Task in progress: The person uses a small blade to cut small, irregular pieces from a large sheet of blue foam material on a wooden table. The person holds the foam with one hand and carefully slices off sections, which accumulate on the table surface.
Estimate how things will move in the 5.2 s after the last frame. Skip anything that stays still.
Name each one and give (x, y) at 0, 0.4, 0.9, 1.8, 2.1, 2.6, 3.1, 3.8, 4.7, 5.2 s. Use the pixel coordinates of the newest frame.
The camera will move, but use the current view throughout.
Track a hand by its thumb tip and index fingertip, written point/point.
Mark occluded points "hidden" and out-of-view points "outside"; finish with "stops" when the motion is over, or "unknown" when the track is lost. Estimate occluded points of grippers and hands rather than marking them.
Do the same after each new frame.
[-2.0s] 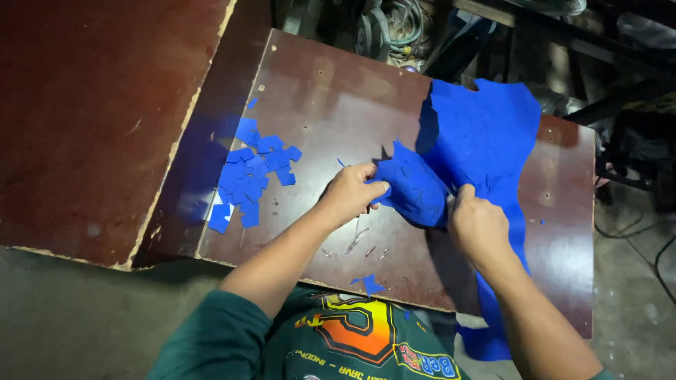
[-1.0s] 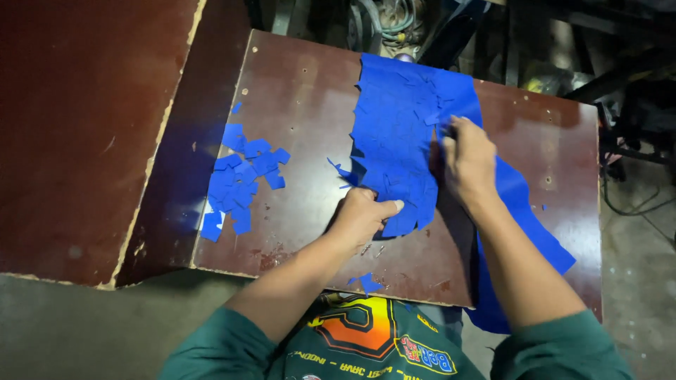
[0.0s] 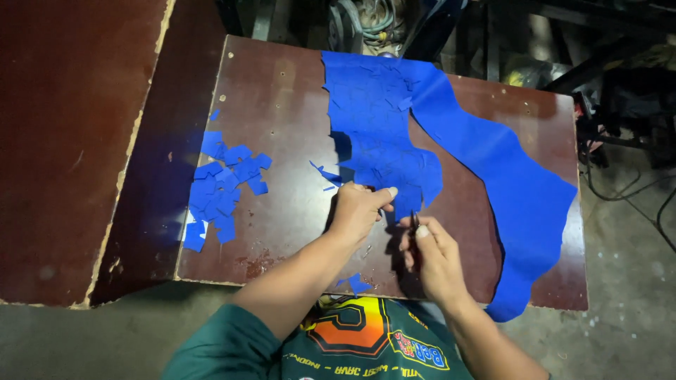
large blue foam sheet: (407, 106) (406, 112) (418, 114) (417, 115) (416, 115) (419, 116) (421, 116) (422, 116) (410, 119) (410, 132)
small dark snipping blade: (414, 227) (414, 209) (428, 207) (429, 206) (429, 207) (431, 208) (432, 208) (428, 213) (440, 211) hidden
left hand: (393, 193)/(387, 197) (419, 187)/(411, 208) (430, 193)/(425, 212) (425, 197)/(423, 210) (424, 197)/(423, 208) (432, 194)/(429, 196) (435, 206)/(433, 197) (432, 203)/(429, 217) (387, 208)/(382, 221) (344, 196)/(342, 193)
right hand: (420, 229)/(401, 223) (419, 210)/(402, 209) (429, 209)/(413, 209) (431, 206)/(417, 212) (433, 208)/(418, 211) (434, 209)/(422, 218) (435, 207)/(422, 222) (430, 210)/(417, 225) (420, 212)/(419, 210) (372, 202)/(369, 186)

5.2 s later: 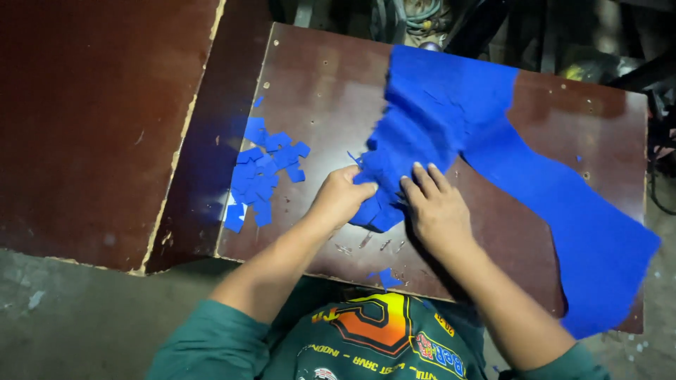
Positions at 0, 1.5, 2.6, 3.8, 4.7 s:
large blue foam sheet: (454, 127) (480, 155) (465, 155) (461, 165) (460, 163)
small dark snipping blade: hidden (415, 188) (376, 189) (365, 192) (361, 197)
left hand: (380, 189)/(377, 186) (380, 178)/(381, 173) (355, 183)/(362, 176) (343, 191)/(348, 175) (349, 204)/(350, 191)
right hand: (407, 197)/(405, 181) (414, 195)/(426, 173) (376, 187)/(371, 208) (371, 193)/(362, 206) (362, 196)/(366, 214)

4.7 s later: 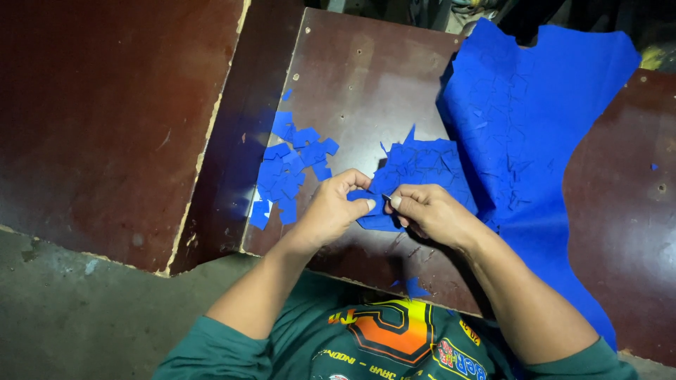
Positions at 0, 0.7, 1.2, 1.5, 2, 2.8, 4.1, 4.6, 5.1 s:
large blue foam sheet: (505, 169) (506, 171) (507, 172) (515, 179) (558, 190) (553, 183) (549, 185) stops
small dark snipping blade: (390, 201) (390, 201) (388, 204) (423, 181) (456, 155) (438, 179) (434, 182) (432, 184) (430, 186)
left hand: (377, 206)/(379, 192) (371, 199)/(371, 186) (368, 203)/(370, 194) (395, 181)/(396, 166) (419, 173)/(426, 164) (416, 171)/(420, 162) (411, 183)/(417, 172) (413, 184)/(419, 170) (412, 189)/(413, 181)
right hand: (391, 200)/(395, 219) (391, 200)/(392, 217) (390, 203)/(390, 217) (425, 183)/(413, 189) (462, 153)/(444, 148) (442, 181)/(433, 196) (436, 184)/(433, 201) stops

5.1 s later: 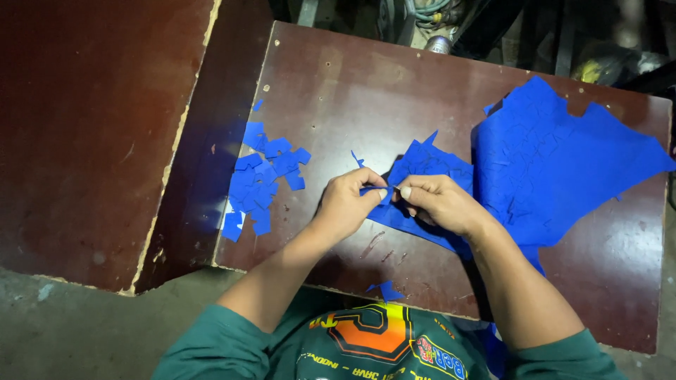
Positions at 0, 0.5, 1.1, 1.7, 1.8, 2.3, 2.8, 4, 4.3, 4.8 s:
large blue foam sheet: (507, 190) (505, 188) (507, 193) (502, 194) (500, 195) (498, 193) (496, 194) (499, 197) (505, 199) (518, 204)
small dark snipping blade: (399, 191) (398, 191) (398, 190) (387, 194) (386, 195) (382, 196) (380, 201) (374, 227) (457, 170) (456, 174)
left hand: (383, 195)/(384, 187) (382, 195)/(385, 190) (364, 176)/(366, 173) (370, 197)/(371, 189) (369, 199)/(369, 189) (367, 207)/(367, 194) (370, 214)/(368, 203) (378, 149)/(384, 146) (380, 152)/(386, 152) (432, 151)/(434, 143)
right hand: (402, 192)/(400, 207) (399, 192)/(402, 209) (401, 192)/(396, 206) (387, 195)/(392, 218) (385, 195)/(392, 219) (383, 196)/(393, 217) (381, 200)/(392, 218) (375, 228)/(375, 228) (464, 174)/(443, 170) (461, 171)/(444, 169)

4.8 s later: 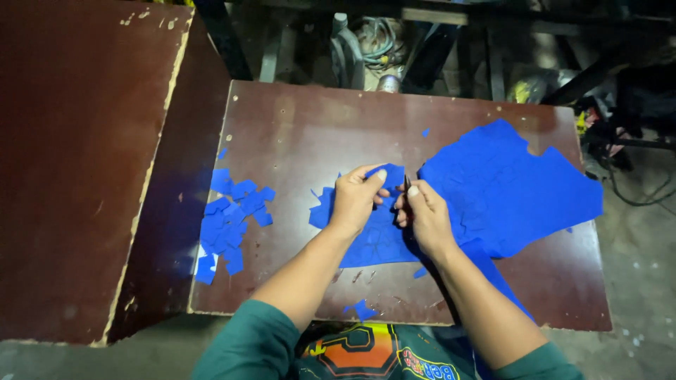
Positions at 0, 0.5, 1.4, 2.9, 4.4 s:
left hand: (384, 174)/(386, 167) (386, 179)/(382, 174) (390, 180)/(391, 186) (392, 189)/(388, 198) (380, 180)/(380, 184)

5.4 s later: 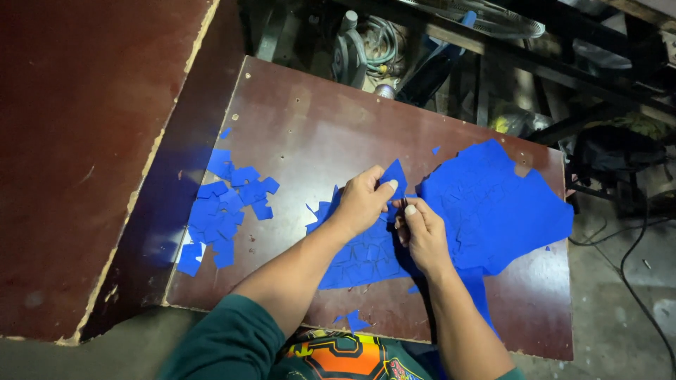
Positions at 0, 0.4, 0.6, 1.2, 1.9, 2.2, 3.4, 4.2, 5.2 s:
right hand: (409, 207)/(395, 207) (407, 206)/(395, 209) (408, 206)/(395, 208) (408, 204)/(396, 207) (411, 203)/(399, 211) (424, 202)/(408, 200) (405, 207)/(391, 207) (407, 206)/(394, 210) (404, 206)/(394, 212)

